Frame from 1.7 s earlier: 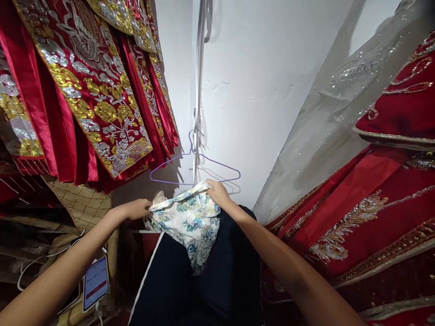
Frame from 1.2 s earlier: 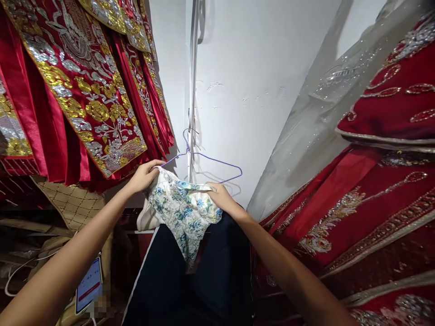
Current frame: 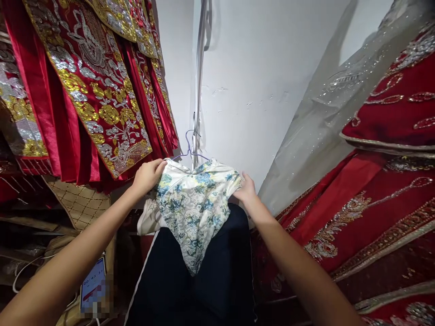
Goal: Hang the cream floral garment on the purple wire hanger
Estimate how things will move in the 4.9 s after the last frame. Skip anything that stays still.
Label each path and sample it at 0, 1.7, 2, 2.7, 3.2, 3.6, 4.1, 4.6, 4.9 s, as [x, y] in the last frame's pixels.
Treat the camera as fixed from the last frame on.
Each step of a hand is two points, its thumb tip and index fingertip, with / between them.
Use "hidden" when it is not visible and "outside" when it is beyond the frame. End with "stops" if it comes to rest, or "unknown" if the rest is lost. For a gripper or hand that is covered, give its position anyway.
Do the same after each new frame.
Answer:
cream floral garment: [194, 206] [192, 209] [187, 206] [190, 202] [187, 201] [184, 201] [195, 207] [193, 202] [195, 202]
left hand: [167, 163]/[166, 168] [171, 204]/[173, 202] [179, 215]/[184, 214] [184, 232]/[181, 223] [193, 232]/[194, 235] [192, 232]/[193, 237] [187, 194]/[191, 189] [144, 162]/[146, 163] [152, 189]/[152, 194]
right hand: [244, 166]/[231, 168] [213, 189]/[207, 166] [194, 208]/[194, 220] [192, 221]/[191, 236] [194, 223]/[194, 235] [198, 204]/[199, 212] [200, 176]/[196, 184] [189, 196]/[191, 204] [194, 215]/[194, 224]

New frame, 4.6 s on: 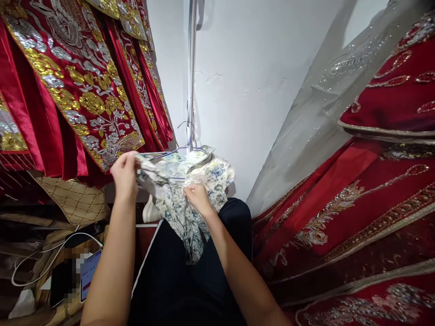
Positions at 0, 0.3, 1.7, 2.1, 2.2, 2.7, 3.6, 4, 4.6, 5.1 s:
cream floral garment: [188, 195] [191, 195] [195, 200] [198, 214] [204, 216] [220, 224] [198, 211] [186, 220] [189, 209] [196, 202]
purple wire hanger: [186, 160] [186, 160] [186, 160] [186, 160] [186, 160] [186, 160] [186, 160] [186, 160] [206, 161] [197, 156]
left hand: [135, 155]/[138, 156] [146, 183]/[147, 188] unknown
right hand: [184, 189]/[185, 197] [188, 208]/[189, 217] [205, 213]/[205, 221] [213, 210]/[211, 217] [215, 204]/[208, 210] [221, 210]/[211, 205] [223, 168]/[221, 162] [207, 175]/[210, 183] [209, 183]/[209, 190] [236, 173]/[233, 171]

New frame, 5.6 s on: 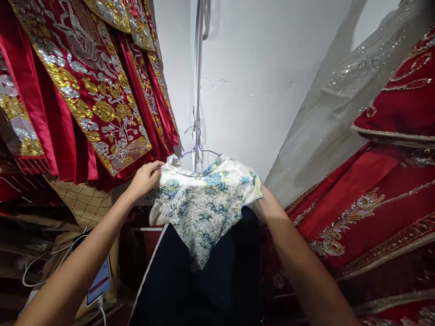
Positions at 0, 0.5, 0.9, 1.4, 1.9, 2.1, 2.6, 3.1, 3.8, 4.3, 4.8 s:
cream floral garment: [203, 204] [211, 194] [190, 270] [168, 233] [200, 197] [197, 199] [197, 199] [196, 202] [199, 202] [205, 199] [202, 200]
purple wire hanger: [200, 161] [218, 149] [184, 206] [167, 198] [192, 151] [192, 162] stops
left hand: [161, 171]/[167, 166] [166, 155]/[173, 152] [190, 222]/[198, 217] [153, 190]/[152, 193] [191, 201]/[192, 185] [201, 205]/[201, 207] [201, 223]/[200, 216] [198, 174]/[188, 171] [198, 188]/[197, 182] [200, 184]/[201, 186] [198, 172]/[186, 166]
right hand: [242, 165]/[235, 168] [259, 163]/[254, 164] [222, 297]/[196, 256] [221, 186]/[223, 194] [237, 152]/[234, 158] [244, 164]/[239, 168] [195, 238]/[195, 235] [196, 224]/[203, 231] [198, 244]/[205, 251] [201, 245]/[209, 250] [204, 238]/[209, 243]

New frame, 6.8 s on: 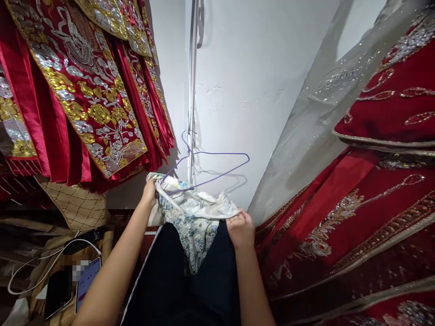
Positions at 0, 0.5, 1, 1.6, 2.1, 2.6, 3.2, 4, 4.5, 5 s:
cream floral garment: [194, 220] [189, 249] [208, 255] [195, 219] [192, 218] [180, 222] [190, 219] [189, 215] [195, 208] [193, 208]
purple wire hanger: [200, 169] [200, 169] [200, 169] [200, 169] [200, 169] [200, 169] [198, 170] [194, 166] [191, 163] [188, 165]
left hand: [159, 177]/[161, 179] [189, 214]/[187, 225] [201, 226]/[210, 220] [163, 222]/[159, 232] [176, 217]/[168, 225] [148, 208]/[147, 213] [155, 176]/[158, 181] [159, 171]/[164, 171] [150, 165]/[152, 163] [158, 166]/[157, 164]
right hand: [241, 209]/[235, 210] [192, 220]/[185, 230] [207, 218]/[196, 231] [206, 174]/[200, 168] [202, 179]/[195, 170] [212, 190]/[213, 193] [210, 191]/[214, 197] [230, 180]/[235, 162] [235, 173]/[233, 174] unknown

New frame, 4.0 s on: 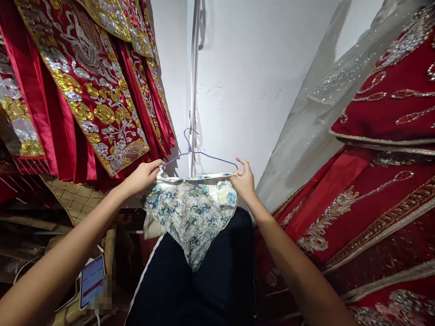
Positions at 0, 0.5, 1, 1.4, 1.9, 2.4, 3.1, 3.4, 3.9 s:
cream floral garment: [192, 213] [197, 206] [195, 207] [185, 216] [149, 253] [189, 197] [182, 204] [185, 203] [187, 199]
purple wire hanger: [196, 166] [194, 162] [190, 164] [161, 167] [176, 191] [189, 163] [189, 171] stops
left hand: [162, 170]/[167, 170] [154, 164]/[155, 162] [161, 165]/[160, 164] [166, 159]/[164, 157] [201, 173]/[203, 165] [178, 198]/[174, 192] [177, 216]/[178, 214] [182, 219]/[184, 219] [186, 227]/[180, 217]
right hand: [231, 179]/[235, 162] [236, 172]/[233, 174] unknown

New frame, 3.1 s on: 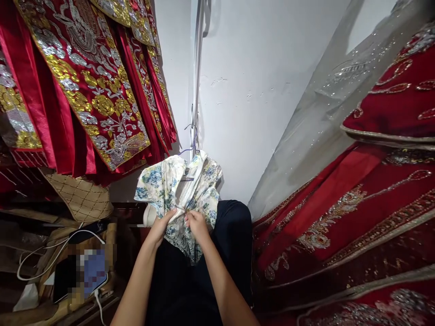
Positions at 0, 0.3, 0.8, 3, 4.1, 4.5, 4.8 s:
cream floral garment: [184, 199] [187, 197] [188, 194] [210, 234] [179, 219] [187, 208] [186, 212]
purple wire hanger: [189, 166] [189, 166] [189, 166] [189, 166] [189, 166] [202, 163] [199, 165]
left hand: [178, 211]/[180, 208] [184, 214]/[186, 213] [188, 222]/[181, 212] [214, 216]/[216, 220] [151, 209]/[146, 215] [163, 170]/[167, 172] [169, 168]/[175, 164]
right hand: [187, 210]/[187, 221] [190, 212]/[188, 224] [195, 214]/[195, 224] [211, 197]/[198, 208] [201, 179]/[202, 183] [213, 181]/[217, 185] [213, 186]/[212, 179]

